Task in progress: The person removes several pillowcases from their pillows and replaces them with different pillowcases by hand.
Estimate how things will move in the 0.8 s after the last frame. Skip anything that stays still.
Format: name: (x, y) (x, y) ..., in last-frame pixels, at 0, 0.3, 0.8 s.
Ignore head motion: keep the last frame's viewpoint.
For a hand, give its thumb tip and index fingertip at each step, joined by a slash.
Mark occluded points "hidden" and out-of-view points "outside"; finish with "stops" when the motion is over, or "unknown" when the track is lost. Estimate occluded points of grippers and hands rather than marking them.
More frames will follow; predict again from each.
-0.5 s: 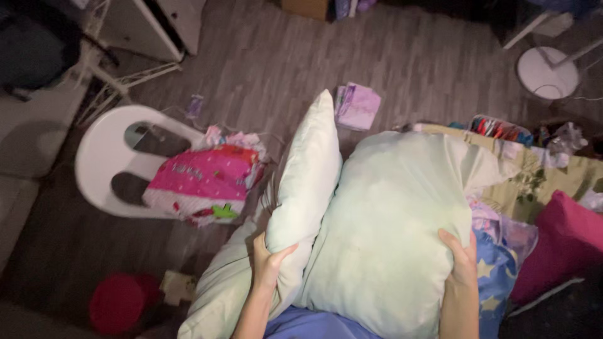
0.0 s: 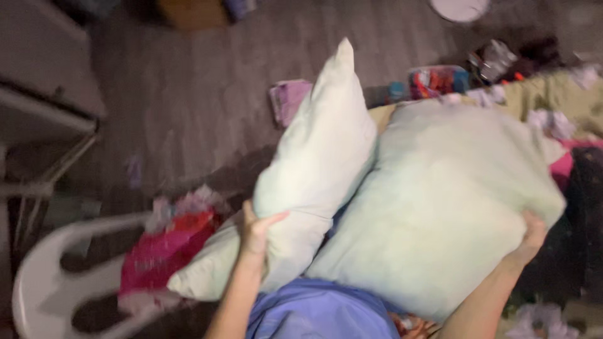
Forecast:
pale green pillow: (301, 184) (377, 133) (504, 160)
pale green pillow: (443, 207) (472, 181) hidden
left hand: (284, 214)/(271, 195) (327, 166)/(338, 152) (426, 125)/(431, 129)
right hand: (523, 216)/(514, 190) (488, 225)/(486, 218) (525, 203)/(554, 215)

